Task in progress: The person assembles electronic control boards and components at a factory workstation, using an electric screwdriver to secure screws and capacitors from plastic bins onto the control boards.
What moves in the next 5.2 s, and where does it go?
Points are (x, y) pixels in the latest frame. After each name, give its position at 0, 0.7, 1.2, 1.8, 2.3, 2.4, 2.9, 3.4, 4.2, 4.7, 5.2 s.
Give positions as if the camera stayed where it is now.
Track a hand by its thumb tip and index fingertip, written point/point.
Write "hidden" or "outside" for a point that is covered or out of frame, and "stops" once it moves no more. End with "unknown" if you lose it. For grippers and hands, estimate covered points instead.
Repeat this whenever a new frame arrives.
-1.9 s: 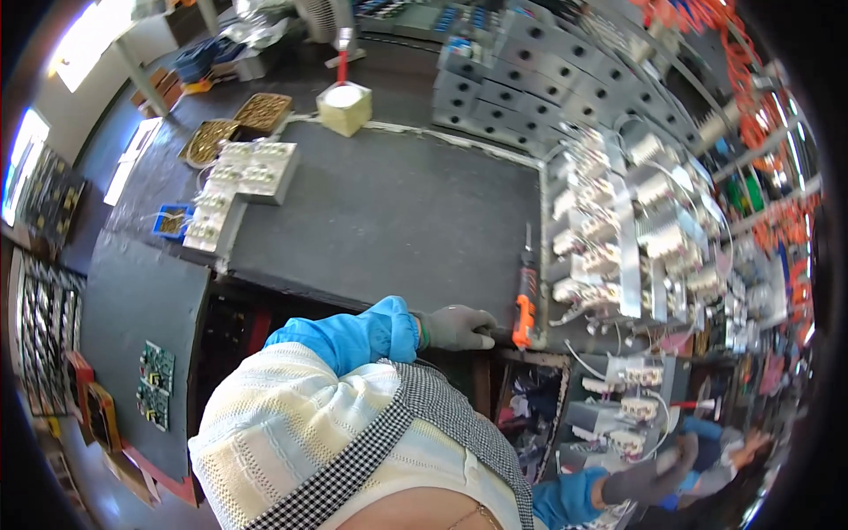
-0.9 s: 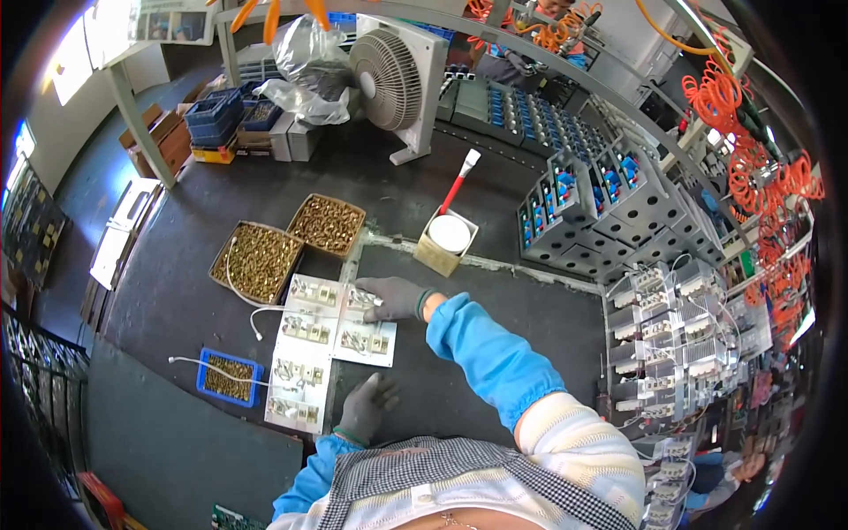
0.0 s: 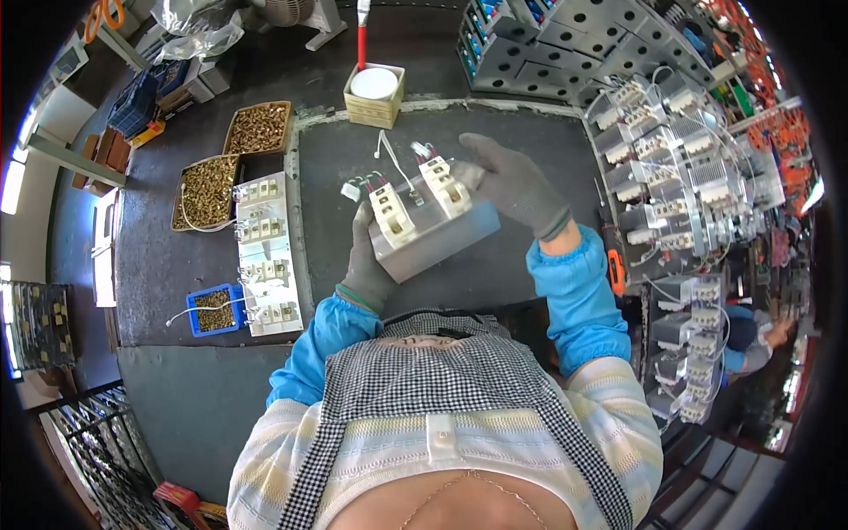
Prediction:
aluminium heatsink with two white modules: (427, 219) (448, 240) (439, 230) (423, 239) (507, 168) (538, 143) (561, 103) (569, 101) stops
orange electric screwdriver: (612, 252) (612, 252) (612, 252) (612, 252) (612, 252) hidden hidden hidden (600, 222) (551, 245) (523, 221)
left hand: (361, 201)/(405, 195) (390, 212)/(433, 212) (415, 268)/(410, 215) (403, 275)/(387, 222) (367, 251)/(344, 229) (361, 246)/(339, 229) (348, 249)/(325, 239) (357, 246)/(336, 237) (376, 243)/(359, 230) (382, 243)/(365, 228) (299, 272)/(282, 264)
right hand: (456, 169)/(467, 141) (508, 179)/(496, 173) (498, 211)/(487, 197) (430, 246)/(405, 215) (508, 177)/(495, 148) (536, 150)/(528, 125) (568, 106)/(558, 91) (576, 101)/(579, 82) (593, 230)/(604, 227) (538, 218)/(545, 213) (513, 197)/(525, 184)

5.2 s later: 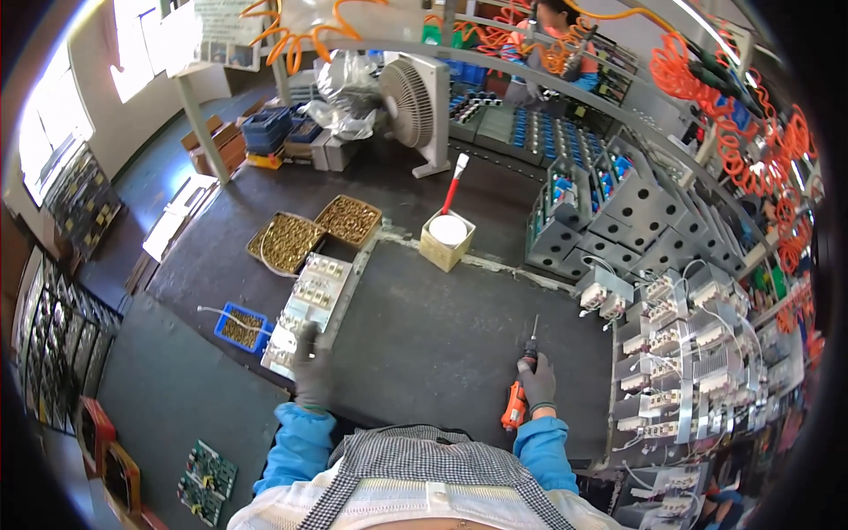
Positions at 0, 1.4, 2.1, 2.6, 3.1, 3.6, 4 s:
aluminium heatsink with two white modules: (292, 341) (292, 341) (292, 341) (301, 330) (297, 348) (425, 347) (535, 356)
left hand: (325, 342)/(316, 329) (265, 339)/(256, 355) (253, 328)/(250, 339) (254, 337)/(258, 342) (257, 344)/(264, 346) (336, 343)/(341, 331) (477, 356)/(470, 322)
right hand: (522, 364)/(537, 357) (533, 370)/(535, 364) (529, 370)/(530, 365) (528, 369)/(530, 362) (528, 372)/(530, 364) (518, 358)/(518, 340) (510, 383)/(527, 352)

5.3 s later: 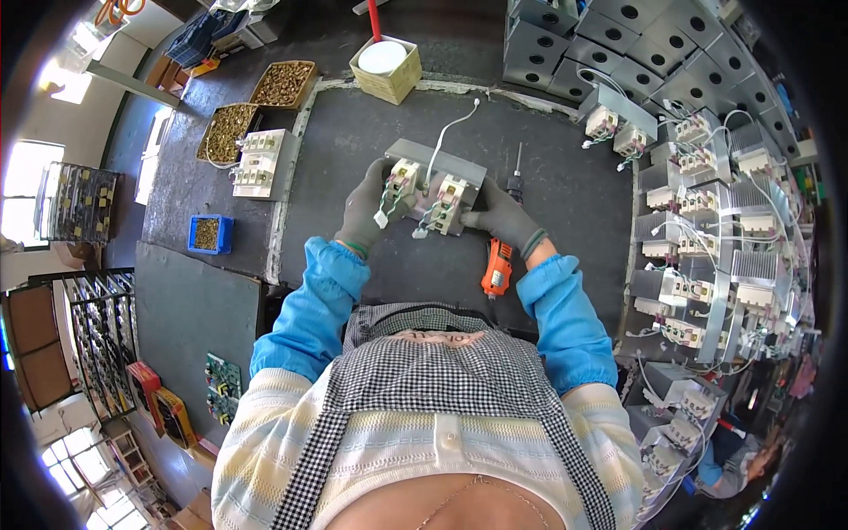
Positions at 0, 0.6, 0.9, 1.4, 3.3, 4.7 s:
aluminium heatsink with two white modules: (432, 187) (417, 208) (540, 171) (616, 177) (627, 178) (627, 178)
aluminium heatsink with two white modules: (262, 164) (262, 164) (262, 164) (262, 164) (444, 212) (453, 231)
left hand: (412, 203)/(394, 164) (385, 220)/(383, 197) (379, 231)/(367, 202) (386, 232)/(378, 213) (418, 200)/(411, 169) (400, 185)/(433, 180)
right hand: (463, 217)/(465, 179) (414, 221)/(418, 167) (530, 190)/(533, 134) (621, 185)/(613, 158) (498, 209)/(485, 183) (515, 227)/(487, 203)

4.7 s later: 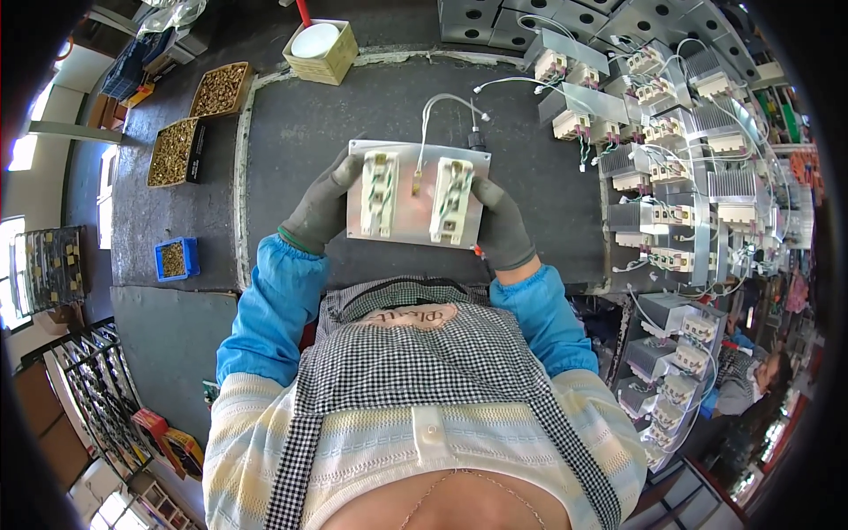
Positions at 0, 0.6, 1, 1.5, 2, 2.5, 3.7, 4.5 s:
aluminium heatsink with two white modules: (417, 195) (389, 194) (401, 200) (402, 201) (396, 196) (403, 198) stops
left hand: (353, 158)/(386, 148) (332, 205)/(344, 166) (338, 166)/(353, 161) (346, 178)/(355, 170) (290, 178)/(305, 173) (301, 196)/(280, 189) (308, 194)/(286, 188) (309, 196)/(287, 189)
right hand: (481, 179)/(447, 161) (431, 226)/(416, 169) (442, 229)/(430, 173) (394, 227)/(378, 170) (382, 204)/(358, 168) (382, 205)/(361, 169) (565, 88)/(577, 81) (591, 83)/(608, 59)

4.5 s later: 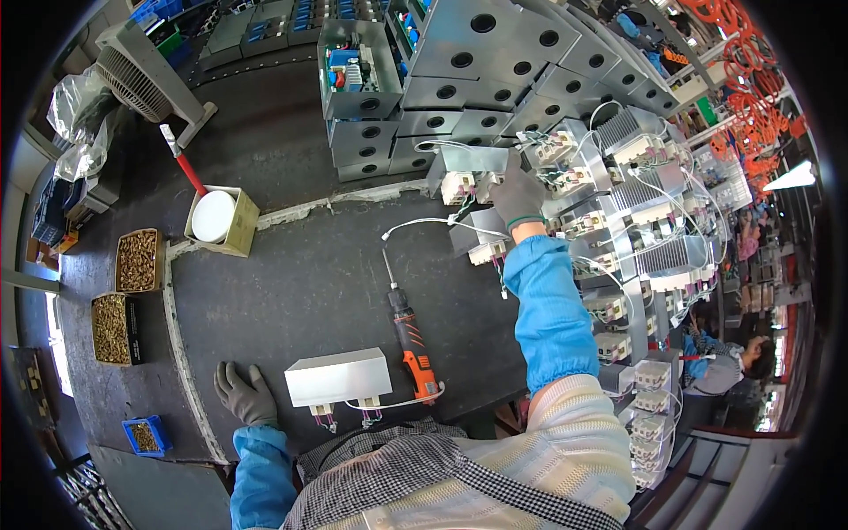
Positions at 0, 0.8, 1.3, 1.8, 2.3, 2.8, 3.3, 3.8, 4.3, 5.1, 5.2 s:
aluminium heatsink with two white modules: (339, 384) (339, 384) (338, 376) (378, 346) (525, 170) (518, 167) stops
orange electric screwdriver: (412, 346) (412, 346) (412, 346) (412, 346) (412, 346) (412, 346) (405, 343) (406, 365) stops
small carton with white paste tub and red brush: (221, 220) (221, 220) (221, 220) (221, 220) (221, 220) (221, 220) (221, 220) (221, 220) (221, 220) (233, 211) (230, 199)
left hand: (250, 371)/(228, 366) (255, 370)/(231, 364) (257, 359)/(233, 354) (252, 364)/(231, 359) (255, 364)/(233, 359) (255, 364)/(233, 358) (260, 360)/(237, 354) (196, 388)/(191, 383) (199, 395)/(194, 390) stops
right hand: (499, 186)/(514, 151) (494, 183)/(519, 157) (352, 390)/(324, 346) (398, 367)/(400, 314) (537, 161)/(550, 152) (530, 157)/(552, 135) (392, 364)/(400, 327) (345, 364)/(353, 327) (249, 292)/(255, 241) (244, 232)/(252, 219) (239, 221)/(248, 205)

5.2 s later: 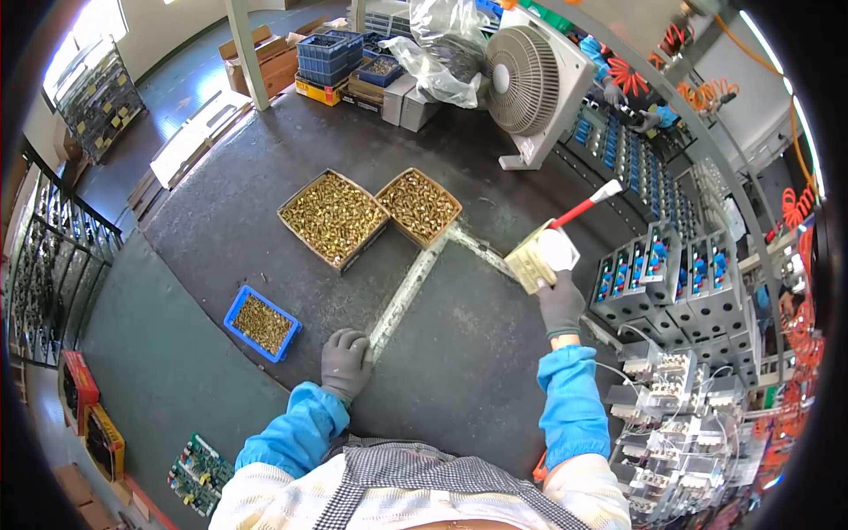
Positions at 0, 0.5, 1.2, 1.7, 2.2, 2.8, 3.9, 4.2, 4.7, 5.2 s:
small carton with white paste tub and red brush: (543, 258) (452, 165) (380, 48) (379, 50) (380, 53) (380, 53) (380, 53) (380, 53) (380, 53) hidden
small cardboard box of brass screws: (419, 205) (419, 205) (419, 205) (419, 205) (419, 205) (419, 205) (445, 167) (441, 155) (444, 129) (442, 129)
left hand: (368, 351)/(367, 343) (378, 366)/(378, 353) (363, 369)/(364, 354) (349, 371)/(363, 350) (360, 352)/(361, 341) (380, 309)/(378, 298) (411, 181)/(394, 168) (448, 185)/(408, 164) (437, 144)/(403, 122) (296, 178)/(288, 166)
right hand: (542, 279)/(555, 276) (470, 189)/(487, 175) (389, 49)/(399, 39) (392, 53)/(399, 38) (414, 228)/(411, 207) (485, 413)/(501, 401) (474, 417)/(489, 407) (478, 419)/(493, 410) (473, 417)/(487, 407) (482, 418)/(495, 407)

